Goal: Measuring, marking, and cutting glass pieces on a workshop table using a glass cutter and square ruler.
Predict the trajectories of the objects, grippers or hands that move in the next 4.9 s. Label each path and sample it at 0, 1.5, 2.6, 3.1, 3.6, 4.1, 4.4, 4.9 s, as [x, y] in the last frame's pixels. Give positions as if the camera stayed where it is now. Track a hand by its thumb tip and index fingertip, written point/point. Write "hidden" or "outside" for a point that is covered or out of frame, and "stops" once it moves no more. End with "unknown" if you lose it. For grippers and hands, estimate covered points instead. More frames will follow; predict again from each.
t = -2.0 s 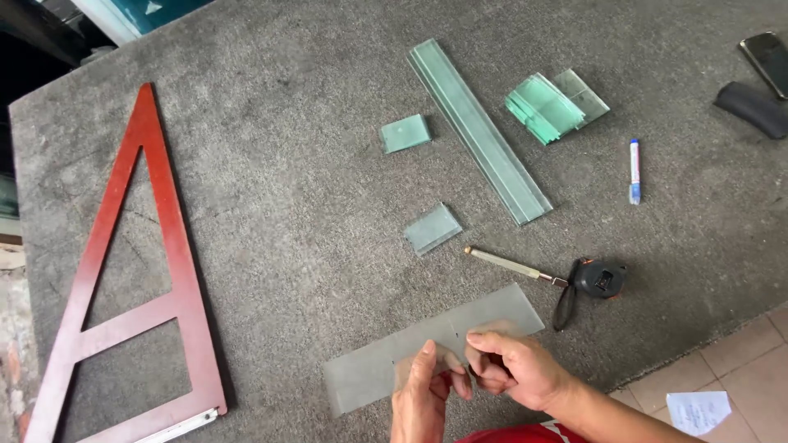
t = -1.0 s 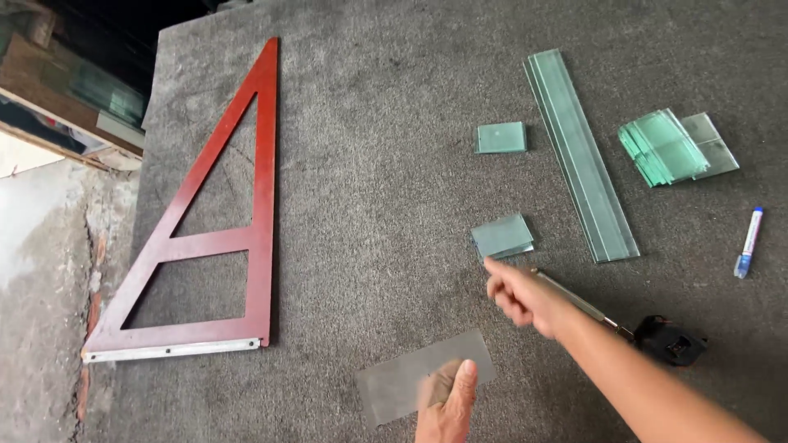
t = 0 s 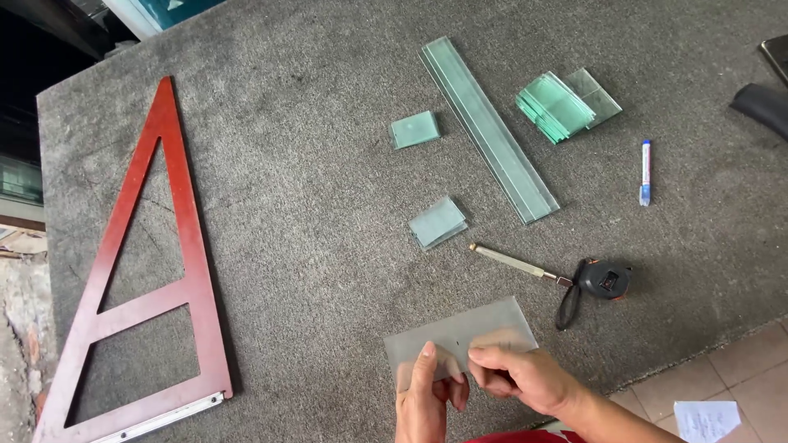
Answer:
rectangular glass piece: [459, 345] [447, 206] [386, 163] [407, 125] [407, 125] [396, 161] [395, 173] [388, 173]
stack of small glass rectangles: [438, 223] [438, 223] [438, 223] [438, 223] [438, 223] [438, 223] [438, 223] [463, 214]
small pale green glass pieces: [414, 129] [414, 129] [414, 129] [446, 130] [407, 122] [390, 176] [392, 181] [388, 172]
left hand: [423, 345]/[453, 374] [449, 235]/[462, 263] [385, 204]/[367, 171] [450, 140]/[444, 100] [422, 132]/[408, 99] [399, 192]/[375, 153] [389, 196]/[377, 164] [401, 232]/[364, 213]
right hand: [479, 348]/[488, 382] [539, 319]/[547, 325] [517, 294]/[524, 290] [515, 318]/[519, 314] [515, 319]/[522, 319] [517, 317]/[517, 313] [481, 241]/[460, 197] [484, 219]/[467, 189]

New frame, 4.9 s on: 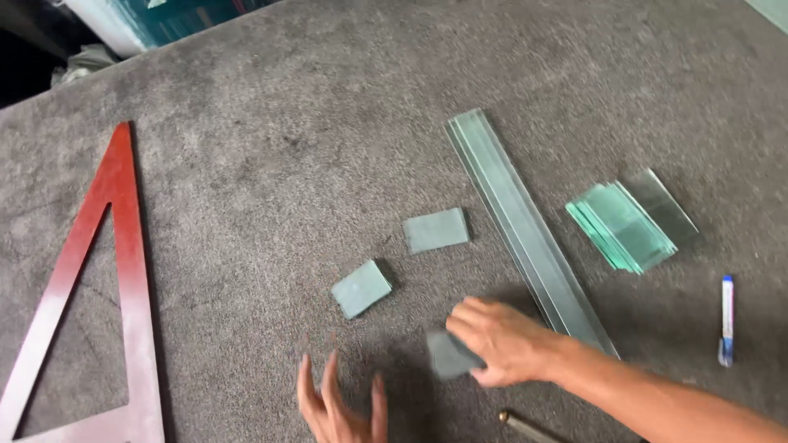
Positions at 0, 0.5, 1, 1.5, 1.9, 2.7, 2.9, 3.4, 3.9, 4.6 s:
glass cutter with brass tip: [529, 429] [529, 429] [529, 429] [529, 429] [529, 429] [529, 429] [529, 429] [529, 429] [527, 371] [467, 375]
long glass strip: [527, 234] [527, 234] [527, 234] [527, 234] [527, 234] [527, 234] [527, 234] [532, 224] [598, 259] outside
rectangular glass piece: [362, 289] [362, 289] [362, 289] [362, 289] [362, 289] [375, 272] [375, 283] [364, 304] stops
stack of small glass rectangles: [453, 353] [421, 224] [430, 210] [438, 219] [451, 242] [442, 225] [439, 260] stops
small pale green glass pieces: [362, 288] [362, 288] [362, 288] [362, 288] [362, 288] [375, 270] [375, 283] [364, 304] stops
left hand: [377, 374]/[331, 355] [411, 415]/[358, 399] [400, 242]/[376, 226] [428, 232]/[412, 219] [441, 261]/[419, 237] [382, 295]/[349, 237] [376, 307]/[359, 260] [430, 324]/[418, 287] [481, 389]/[485, 368] outside
right hand: [479, 367]/[458, 324] [439, 252]/[411, 203] [473, 200]/[474, 195] [463, 222]/[464, 211] [472, 255]/[475, 220] [452, 216]/[461, 211] [493, 238]/[512, 205] [540, 272]/[568, 255] [665, 362]/[687, 323] outside

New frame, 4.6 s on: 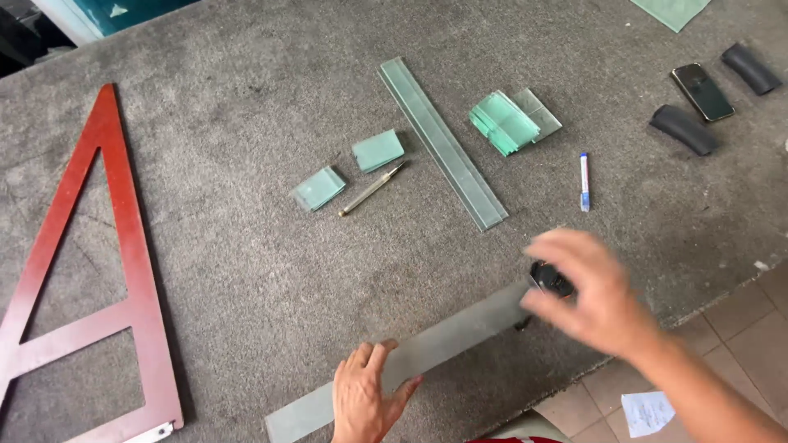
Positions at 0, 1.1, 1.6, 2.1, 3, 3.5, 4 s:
white and blue marker pen: [585, 181] [585, 181] [546, 198] [647, 211] [616, 287] [615, 256] [601, 278]
black and orange tape measure: [552, 278] [635, 258] hidden hidden [684, 218] stops
long glass strip: [406, 361] [396, 344] stops
left hand: [422, 382]/[397, 338] [390, 363]/[390, 332] [423, 378]/[392, 354] [420, 378]/[387, 349] [573, 306]/[562, 326] [542, 289]/[547, 308] [549, 293]/[547, 312]
right hand: [533, 298]/[536, 250] [616, 264]/[637, 236] [541, 198]/[551, 206] [641, 204]/[623, 208] [611, 287]/[597, 304] [615, 262]/[592, 246] [599, 278]/[583, 280]

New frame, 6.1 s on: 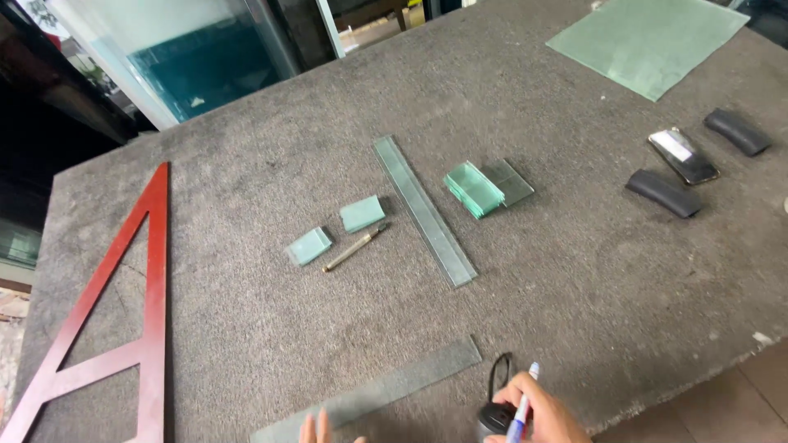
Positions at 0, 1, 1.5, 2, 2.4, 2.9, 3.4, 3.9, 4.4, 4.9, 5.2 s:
white and blue marker pen: [523, 404] [509, 424] [511, 362] [498, 419] [486, 429] [482, 424] [483, 426] outside outside outside outside
black and orange tape measure: [499, 417] outside [299, 430] [297, 430] [302, 433] [303, 434] [304, 435] [301, 439] [302, 442] outside outside
right hand: [494, 426]/[510, 399] [474, 439]/[501, 435] [487, 366]/[504, 363] [483, 403]/[473, 388] [453, 415]/[455, 413] [448, 413]/[451, 409] [448, 417]/[451, 414] [392, 434]/[395, 431] [393, 434]/[398, 431] [416, 433]/[414, 413] [417, 430]/[422, 413]

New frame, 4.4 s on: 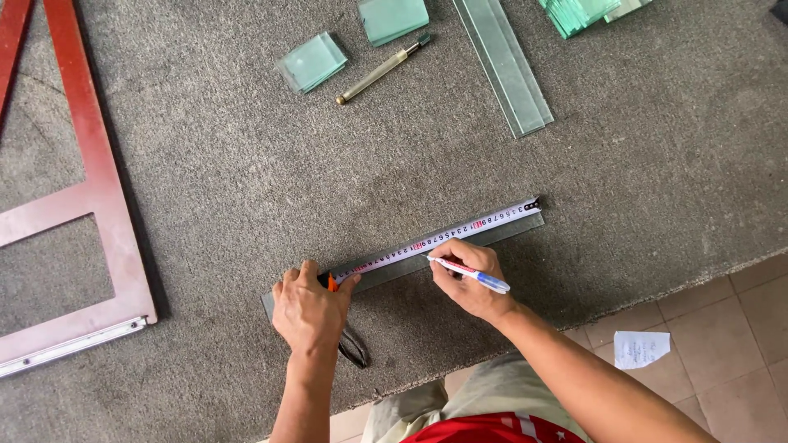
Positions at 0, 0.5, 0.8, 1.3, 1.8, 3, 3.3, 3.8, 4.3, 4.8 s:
white and blue marker pen: [469, 273] [471, 285] [470, 281] [439, 277] [359, 314] [297, 344] [296, 343] [345, 377] [457, 339] [618, 93]
black and orange tape measure: [326, 284] [312, 286] [308, 298] [167, 348] [175, 335] [175, 338] [174, 340] [177, 346] [387, 334] [608, 93]
long glass strip: [405, 263] [405, 263] [405, 263] [405, 263] [405, 263] [405, 263] [405, 263] [405, 263] [405, 263] [356, 239]
left hand: [359, 280]/[317, 275] [350, 282]/[308, 273] [342, 284]/[298, 279] [210, 334]/[173, 332] [219, 323]/[186, 323] [221, 326]/[188, 323] [222, 326]/[188, 323] [226, 329]/[196, 327] [416, 315]/[386, 290] [322, 280]/[319, 237]
right hand: [431, 261]/[436, 258] [461, 258]/[458, 238] [456, 254]/[461, 237] [444, 243]/[446, 227] [359, 288]/[360, 281] [302, 315]/[304, 307] [304, 313]/[305, 306] [345, 334]/[339, 320] [454, 302]/[433, 302] [577, 111]/[621, 71]

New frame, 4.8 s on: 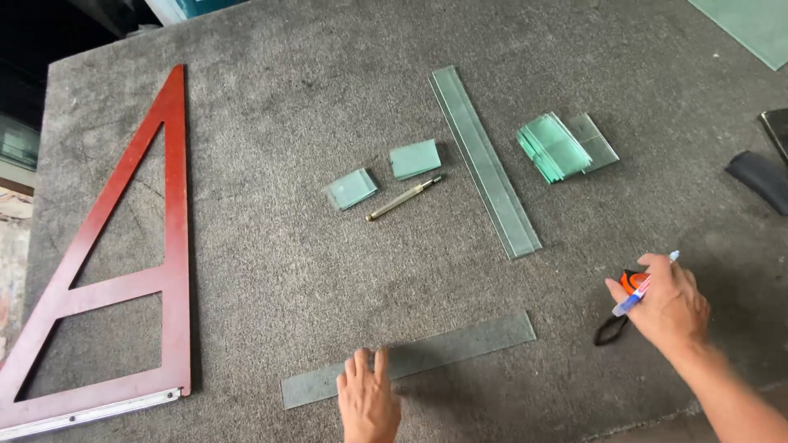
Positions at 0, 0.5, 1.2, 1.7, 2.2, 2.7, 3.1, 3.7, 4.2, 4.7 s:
red triangular square ruler: [119, 285] [119, 285] [119, 285] [113, 261] [207, 314] [262, 303] [273, 281] [264, 277] [250, 284] [244, 287]
glass cutter with brass tip: [404, 198] [404, 198] [413, 228] [470, 326] [423, 367] [414, 394] [412, 371] [450, 402] [415, 401] [421, 392]
white and blue marker pen: [644, 285] [604, 259] [596, 268] [586, 278] stops
black and orange tape measure: [635, 285] [632, 308] stops
long glass strip: [410, 359] [387, 370] [306, 385] stops
left hand: [373, 393]/[378, 351] [350, 385]/[354, 362] outside/[180, 408] [122, 390]/[131, 334] outside/[267, 390] outside/[267, 392] [283, 427]/[277, 371] [277, 420]/[257, 368] [269, 423]/[248, 371] [268, 426]/[249, 376]
right hand: [611, 286]/[646, 262] [603, 266]/[604, 234] [427, 227]/[411, 212] [450, 350]/[465, 356] [404, 384]/[414, 386] [389, 415]/[386, 423] [388, 389]/[385, 392] [424, 389]/[410, 389] [381, 381]/[384, 373] [382, 374]/[383, 372]

